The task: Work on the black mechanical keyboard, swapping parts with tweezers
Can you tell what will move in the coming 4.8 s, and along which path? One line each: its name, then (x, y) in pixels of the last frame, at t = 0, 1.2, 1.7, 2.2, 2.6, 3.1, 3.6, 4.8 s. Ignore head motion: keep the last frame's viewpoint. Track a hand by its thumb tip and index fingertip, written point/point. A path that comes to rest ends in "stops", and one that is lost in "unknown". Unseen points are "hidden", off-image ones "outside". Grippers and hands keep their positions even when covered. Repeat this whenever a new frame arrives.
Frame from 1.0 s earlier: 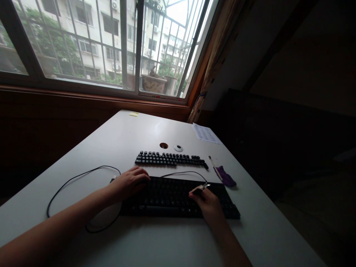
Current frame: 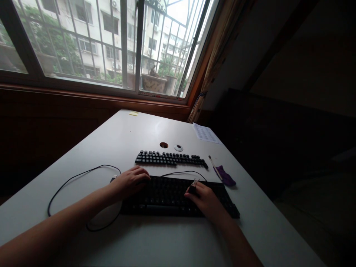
black-handled metal tweezers (keycap puller): (194, 188) (184, 175) (170, 179) (171, 180) (171, 181) (171, 186) (171, 187) (165, 200)
left hand: (146, 184)/(151, 182) (149, 184)/(153, 180) (152, 189)/(155, 185) (151, 194)/(154, 190) (151, 194)/(155, 189) (149, 195)/(152, 190) (148, 194)/(152, 189) (149, 188)/(151, 189)
right hand: (187, 193)/(187, 195) (173, 179)/(173, 180) (158, 184)/(157, 184) (157, 190)/(157, 187) (158, 189)/(158, 186) (156, 190)/(156, 189) (156, 191)/(155, 189) (156, 193)/(150, 187)

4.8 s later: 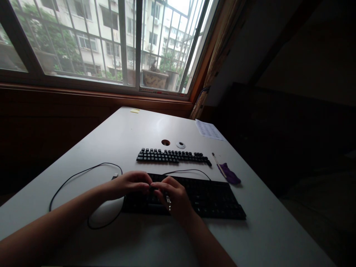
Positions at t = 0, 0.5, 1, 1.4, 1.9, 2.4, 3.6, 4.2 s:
black-handled metal tweezers (keycap puller): (167, 199) (169, 197) (170, 194) (172, 193) (173, 194) (173, 194) (190, 170) (189, 165)
single black keycap: (151, 188) (153, 188) (153, 188) (153, 185) (153, 185) (153, 185) (179, 167) (182, 164)
right hand: (157, 192)/(151, 186) (156, 192)/(152, 186) (155, 193)/(154, 186) (157, 192)/(155, 183) (159, 190)/(155, 181) (158, 191)/(155, 183) (181, 169)/(180, 166) (184, 166)/(182, 164)

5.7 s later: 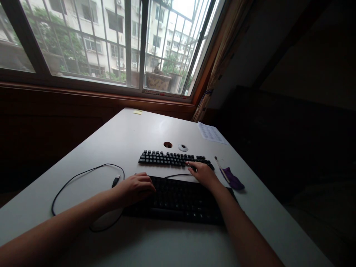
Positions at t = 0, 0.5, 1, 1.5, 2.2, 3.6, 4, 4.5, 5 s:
right hand: (189, 168)/(186, 163) (188, 169)/(185, 165) (188, 169)/(185, 165) (187, 167)/(187, 166) (187, 168)/(184, 164) (192, 170)/(191, 168) (189, 170)/(188, 167) (192, 170)/(190, 165) (188, 169)/(189, 169)

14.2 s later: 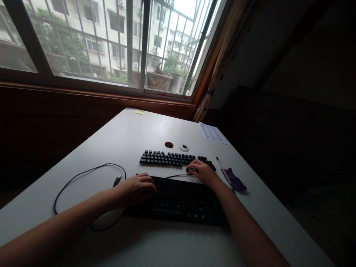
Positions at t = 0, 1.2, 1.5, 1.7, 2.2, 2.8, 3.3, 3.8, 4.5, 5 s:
black-handled metal tweezers (keycap puller): (195, 171) (195, 168) (195, 168) (195, 168) (194, 168) (196, 169) (194, 171) (197, 169) (225, 188) (222, 190)
right hand: (190, 171)/(186, 169) (190, 171)/(188, 168) (189, 171)/(188, 169) (188, 171)/(187, 169) (188, 170)/(186, 167) (189, 169)/(186, 167) (189, 169)/(184, 167) (190, 167)/(186, 164) (221, 187)/(214, 185) (211, 193)/(212, 195)

